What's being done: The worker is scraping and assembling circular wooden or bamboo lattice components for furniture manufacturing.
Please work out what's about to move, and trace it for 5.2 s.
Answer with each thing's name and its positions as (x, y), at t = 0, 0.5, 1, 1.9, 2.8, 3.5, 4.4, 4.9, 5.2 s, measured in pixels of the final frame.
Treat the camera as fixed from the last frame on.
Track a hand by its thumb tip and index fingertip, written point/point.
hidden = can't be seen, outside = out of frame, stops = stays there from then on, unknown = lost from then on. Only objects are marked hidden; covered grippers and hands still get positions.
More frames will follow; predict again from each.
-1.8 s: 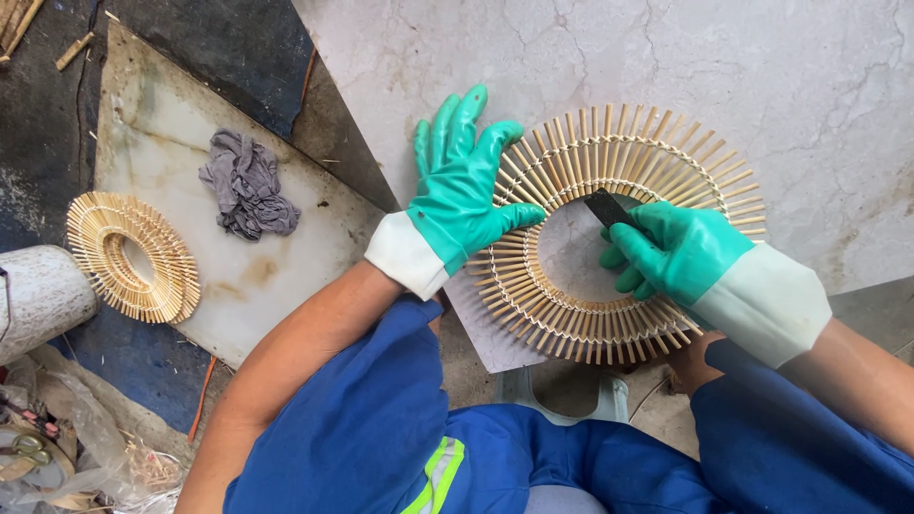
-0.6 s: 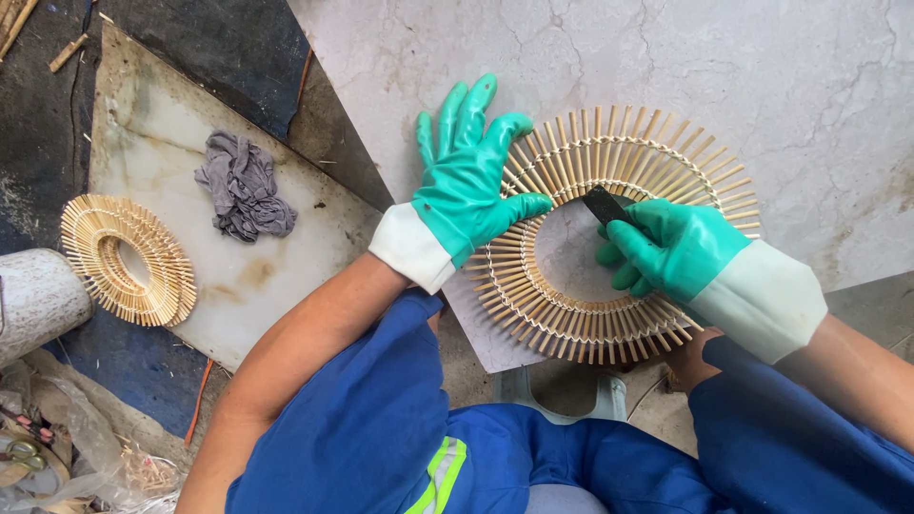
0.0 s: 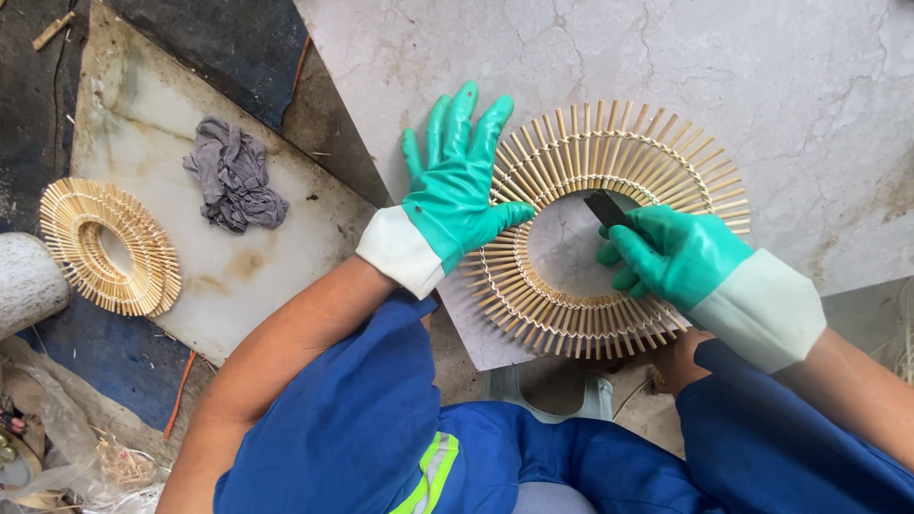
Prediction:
woven bamboo lattice ring: (608, 164) (596, 163) (597, 159) (594, 152) (592, 152) (597, 159) (601, 149) stops
green-handled metal scraper: (614, 218) (601, 251) (583, 272) (602, 250) (573, 230) (595, 275) (606, 243) (594, 274) (614, 251)
left hand: (530, 220)/(504, 102) (521, 218)/(493, 98) (522, 219)/(495, 101) (526, 217)/(499, 97) (527, 218)/(498, 101) (542, 215)/(523, 84) (532, 232)/(495, 100) (541, 206)/(550, 78) (532, 224)/(500, 88)
right hand: (611, 239)/(607, 246) (610, 273)/(606, 258) (586, 277)/(593, 275) (608, 267)/(599, 242) (558, 224)/(581, 244) (580, 256)/(595, 264) (585, 217)/(606, 236) (575, 266)/(597, 272) (594, 240)/(614, 244)

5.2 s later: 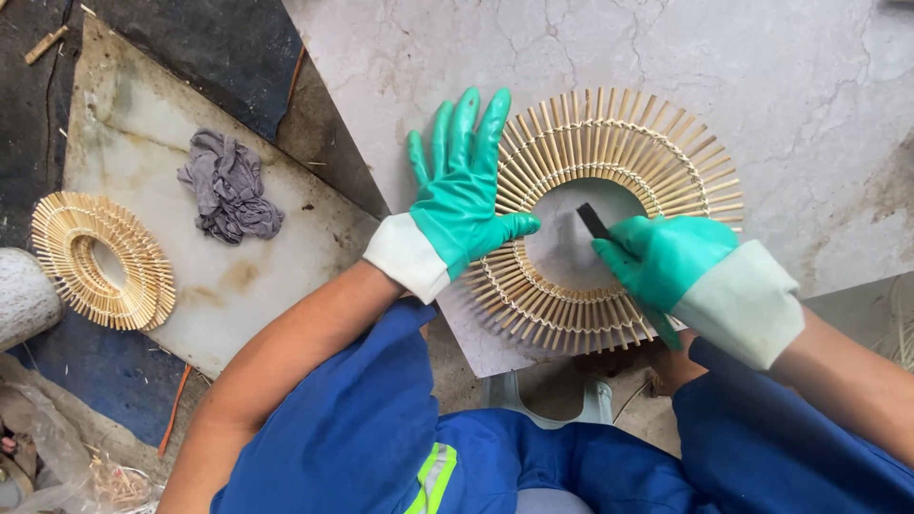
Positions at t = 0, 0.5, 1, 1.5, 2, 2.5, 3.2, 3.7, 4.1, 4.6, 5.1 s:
woven bamboo lattice ring: (606, 154) (606, 153) (622, 150) (619, 145) (616, 151) (593, 161) stops
green-handled metal scraper: (617, 260) (622, 252) (615, 250) (615, 247) (613, 262) (610, 270) (595, 270) (601, 278) (602, 277) (604, 277) (676, 225)
left hand: (534, 233)/(502, 99) (538, 224)/(506, 86) (549, 201)/(571, 81) (550, 200)/(562, 72) (547, 200)/(557, 73) (520, 224)/(499, 100) (518, 225)/(497, 103) (518, 224)/(491, 103) stops
right hand: (597, 249)/(616, 253) (611, 225)/(610, 234) (607, 213)/(606, 234) (605, 215)/(613, 237) (599, 239)/(606, 251) (587, 250)/(600, 262) (569, 246)/(581, 256) (576, 259)/(592, 267) (576, 258)/(591, 266) (576, 261)/(592, 267) (662, 210)/(653, 212)

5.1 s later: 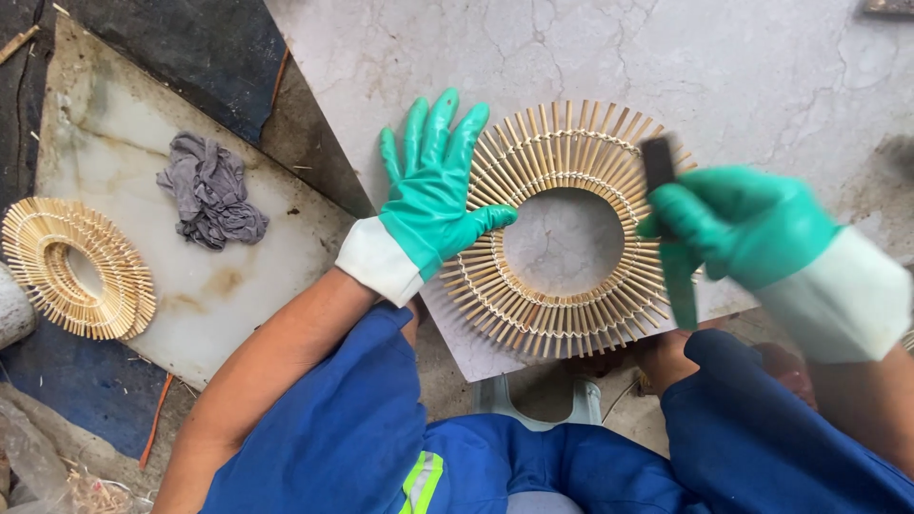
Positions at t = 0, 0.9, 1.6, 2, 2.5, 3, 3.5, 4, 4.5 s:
woven bamboo lattice ring: (580, 164) (582, 167) (605, 212) (615, 242) (597, 254) (655, 321) (651, 309) (656, 311) (655, 315)
green-handled metal scraper: (668, 228) (838, 206) (838, 206) (838, 206) (838, 206) (838, 206) (838, 206) hidden hidden
left hand: (513, 225)/(481, 111) (512, 230)/(478, 113) (625, 347)/(604, 273) (504, 314)/(528, 292) (607, 349)/(585, 307) (608, 334)/(621, 270) (626, 310)/(635, 242) (629, 301)/(636, 239) (628, 303)/(634, 241)

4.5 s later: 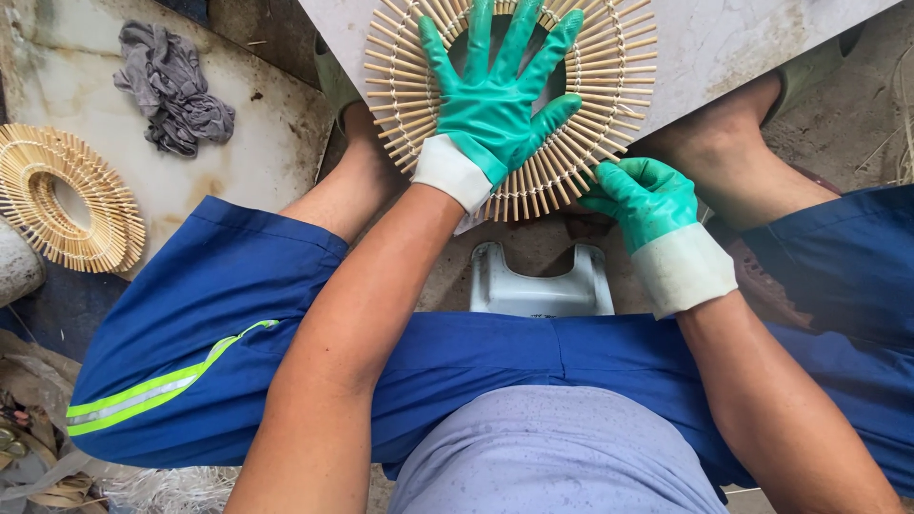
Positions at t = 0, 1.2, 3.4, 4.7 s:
woven bamboo lattice ring: (594, 79) (590, 85) outside outside
green-handled metal scraper: hidden hidden outside (538, 130)
left hand: (575, 101)/(571, 19) (573, 115)/(572, 31) (390, 29)/outside (447, 42)/outside
right hand: (605, 167)/(598, 168) (619, 162)/(609, 160) outside (530, 129)/(528, 118)

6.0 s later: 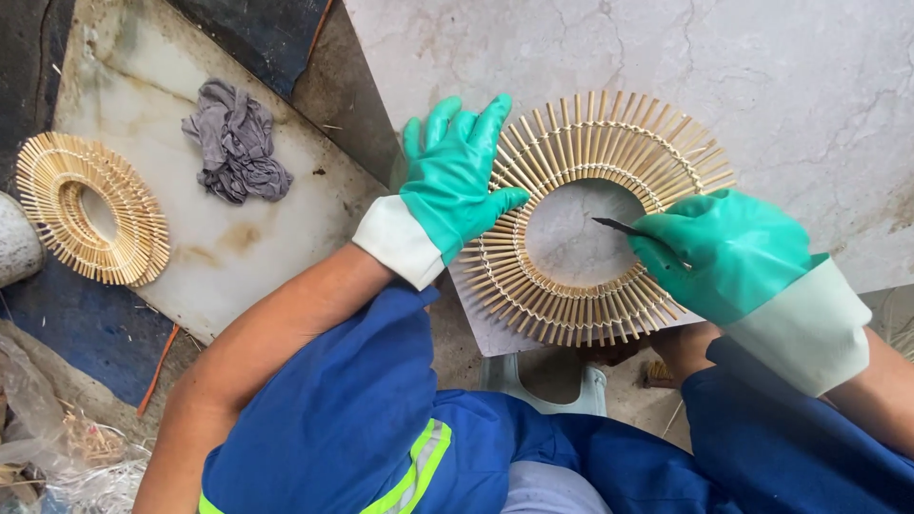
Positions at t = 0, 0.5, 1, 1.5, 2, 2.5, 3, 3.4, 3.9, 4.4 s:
woven bamboo lattice ring: (603, 154) (603, 150) (601, 148) (609, 149) (611, 156) (602, 132) (596, 130) (598, 136) (595, 144) (599, 147)
green-handled metal scraper: (637, 236) (616, 235) (619, 245) (601, 252) (602, 270) (602, 288) (604, 289) (604, 291) (611, 289) (582, 250)
left hand: (521, 201)/(501, 97) (523, 200)/(501, 95) (524, 201)/(500, 91) (530, 208)/(514, 99) (532, 215)/(508, 90) (526, 213)/(484, 80) (536, 199)/(494, 69) (527, 205)/(485, 79) (531, 209)/(484, 78) (529, 224)/(491, 97)
right hand: (637, 245)/(636, 230) (599, 217)/(611, 209) (607, 221)/(625, 221) (594, 228)/(600, 230) (588, 241)/(599, 238) (581, 266)/(593, 258) (580, 268)/(599, 266) (583, 273)/(603, 269) (594, 272)/(609, 275) (567, 232)/(592, 233)

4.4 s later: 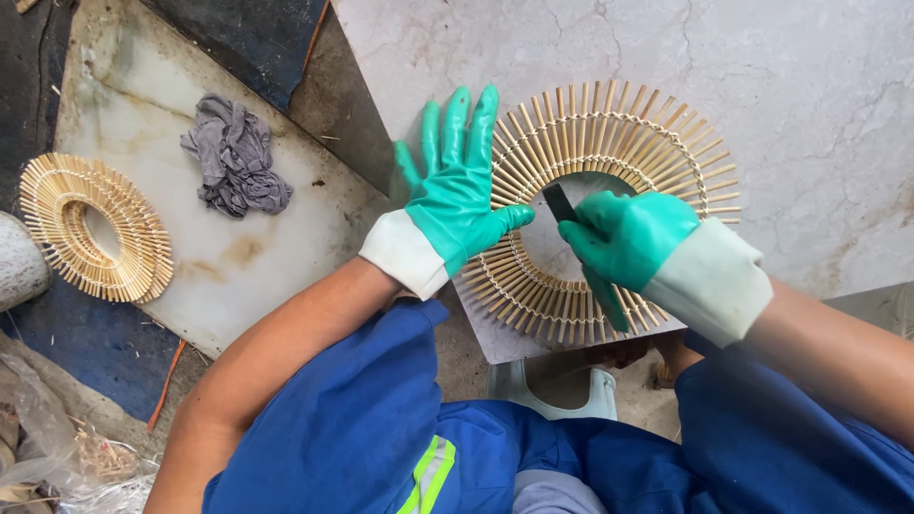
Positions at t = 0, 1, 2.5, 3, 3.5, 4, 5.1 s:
green-handled metal scraper: (584, 250) (610, 272) (600, 257) (607, 277) (610, 275) (619, 267) (613, 235)
left hand: (529, 225)/(488, 97) (535, 208)/(507, 76) (534, 209)/(488, 74) (539, 197)/(540, 75) (545, 199)/(529, 77) (546, 204)/(509, 91) (542, 202)/(497, 74)
right hand: (569, 232)/(594, 232) (596, 266)/(607, 263) (594, 224)/(600, 230) (590, 264)/(616, 275) (594, 260)/(621, 276) (601, 252)/(639, 272) (605, 198)/(622, 195)

